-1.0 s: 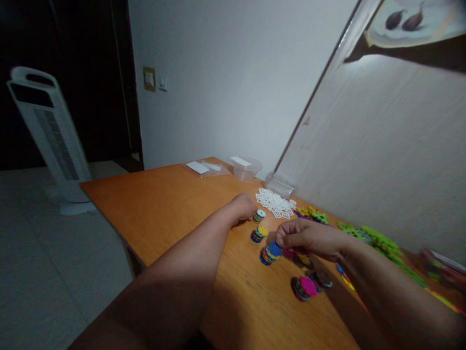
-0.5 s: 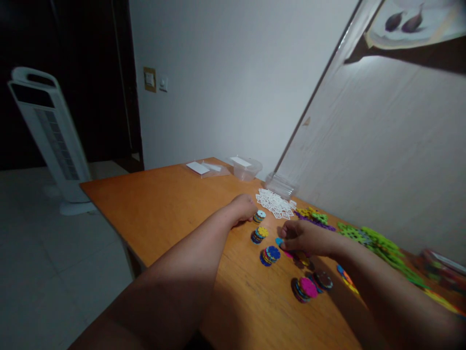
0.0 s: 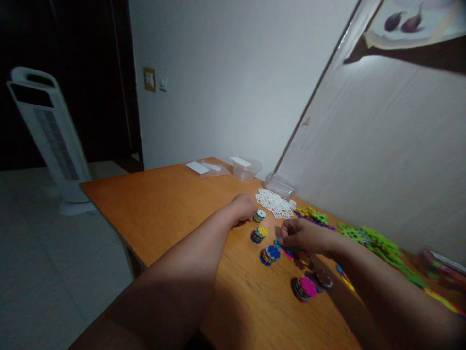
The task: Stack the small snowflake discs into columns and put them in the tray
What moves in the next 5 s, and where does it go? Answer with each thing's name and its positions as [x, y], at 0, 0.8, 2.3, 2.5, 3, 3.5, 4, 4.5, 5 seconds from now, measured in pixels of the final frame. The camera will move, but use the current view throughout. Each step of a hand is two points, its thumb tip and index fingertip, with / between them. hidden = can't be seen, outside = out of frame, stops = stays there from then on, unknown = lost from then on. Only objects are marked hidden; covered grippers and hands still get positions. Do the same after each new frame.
sky blue snowflake disc: [279, 243] [273, 252] [273, 252] [273, 252] [273, 252] hidden hidden hidden hidden
pink snowflake disc: hidden hidden [290, 252] [289, 252] [284, 242] [273, 250] stops
left hand: [257, 216]/[255, 219] [257, 216]/[256, 218] [258, 217]/[256, 218] [258, 217]/[256, 218] [257, 216]/[256, 218] [257, 216]/[256, 218] [257, 216]/[256, 217] [257, 217]/[256, 218] [248, 205]/[249, 207]
right hand: [280, 245]/[286, 240] [283, 248]/[286, 246] [291, 257]/[292, 246] [294, 261]/[294, 249] [289, 242]/[293, 244] [285, 248]/[284, 250] [286, 263]/[293, 268] [291, 247]/[295, 257] [339, 295]/[347, 318]

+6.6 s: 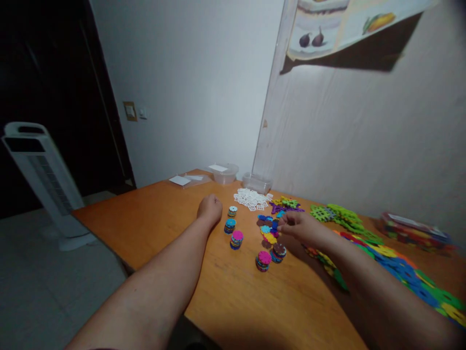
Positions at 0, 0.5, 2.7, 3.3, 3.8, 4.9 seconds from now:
light blue snowflake disc: [265, 229] [264, 229] [252, 238] stops
right hand: [280, 230]/[284, 231] [271, 235]/[269, 230] [284, 259]/[277, 253] [285, 256]/[281, 249] [284, 260]/[285, 260] [280, 266]/[272, 262]

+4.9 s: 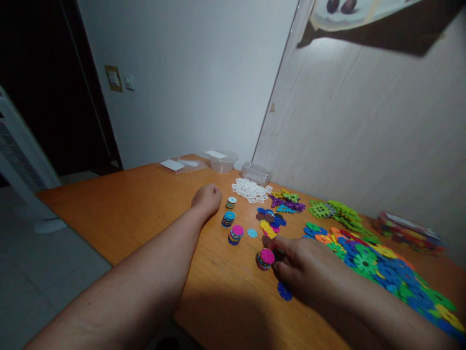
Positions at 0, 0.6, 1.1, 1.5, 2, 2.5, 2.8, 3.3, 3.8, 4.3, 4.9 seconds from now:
dark blue snowflake disc: [284, 292] [284, 292] [284, 292] [285, 291] [287, 294] [264, 227] [245, 229] [238, 232] stops
light blue snowflake disc: [252, 232] [252, 232] [252, 232] [252, 232] [252, 232] [252, 232] [251, 232] [250, 233] [252, 232] [267, 254] [270, 255]
right hand: [282, 265]/[273, 260] [288, 246]/[284, 239] [290, 252]/[286, 243] [293, 298]/[296, 291] [294, 302]/[296, 295] [267, 226]/[272, 227] [247, 226]/[249, 227] [255, 234]/[254, 229] [258, 237]/[256, 230] [268, 252]/[271, 252] [274, 244]/[271, 238]

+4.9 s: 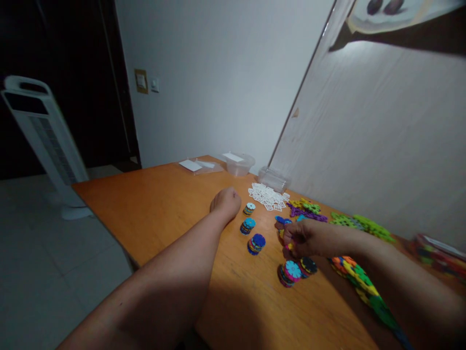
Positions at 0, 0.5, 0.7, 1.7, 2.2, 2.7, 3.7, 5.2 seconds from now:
brown snowflake disc: hidden [280, 231] [278, 228] [266, 232] [266, 232] [266, 232] [266, 232] hidden
right hand: [296, 257]/[293, 251] [284, 250]/[283, 239] [279, 245]/[283, 236] [282, 246]/[282, 235] [277, 242]/[282, 237] [269, 231]/[274, 227] [276, 236]/[278, 231] [271, 240]/[268, 231]

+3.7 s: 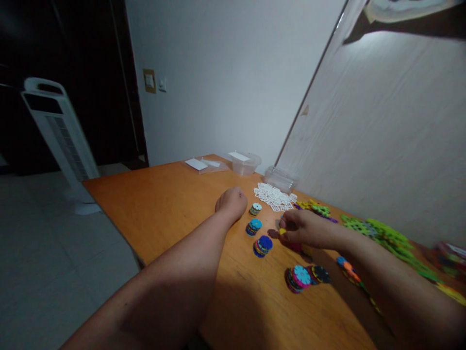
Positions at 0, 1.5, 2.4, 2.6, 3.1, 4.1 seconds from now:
yellow snowflake disc: [282, 231] [274, 232] [271, 231] [271, 231] hidden hidden
right hand: [283, 238]/[285, 233] [278, 242]/[274, 232] [284, 243]/[286, 238] [281, 237]/[282, 233] [274, 238]/[275, 233] [288, 240]/[293, 239]

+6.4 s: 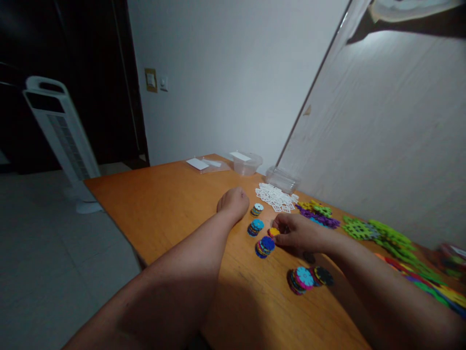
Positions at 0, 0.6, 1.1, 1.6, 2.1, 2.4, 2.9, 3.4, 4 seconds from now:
brown snowflake disc: hidden hidden [311, 256] [299, 234] [275, 229] stops
right hand: [277, 241]/[276, 233] [310, 253]/[318, 252] [307, 257]/[320, 257] [299, 235]/[310, 241] [275, 224]/[279, 235] [289, 218]/[298, 224] [273, 238]/[277, 233] [289, 222]/[294, 221] [300, 236]/[298, 232]

